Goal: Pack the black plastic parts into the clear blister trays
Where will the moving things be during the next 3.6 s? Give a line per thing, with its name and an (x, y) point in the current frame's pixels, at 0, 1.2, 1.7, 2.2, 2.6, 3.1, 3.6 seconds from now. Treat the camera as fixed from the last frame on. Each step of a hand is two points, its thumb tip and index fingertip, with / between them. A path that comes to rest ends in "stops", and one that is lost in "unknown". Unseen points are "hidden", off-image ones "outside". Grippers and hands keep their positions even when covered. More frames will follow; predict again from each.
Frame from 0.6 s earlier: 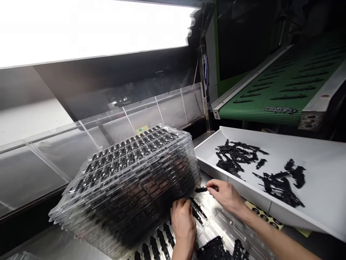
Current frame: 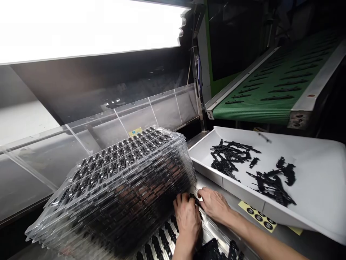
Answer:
right hand: (204, 200)/(200, 201) outside/(175, 254) outside unknown

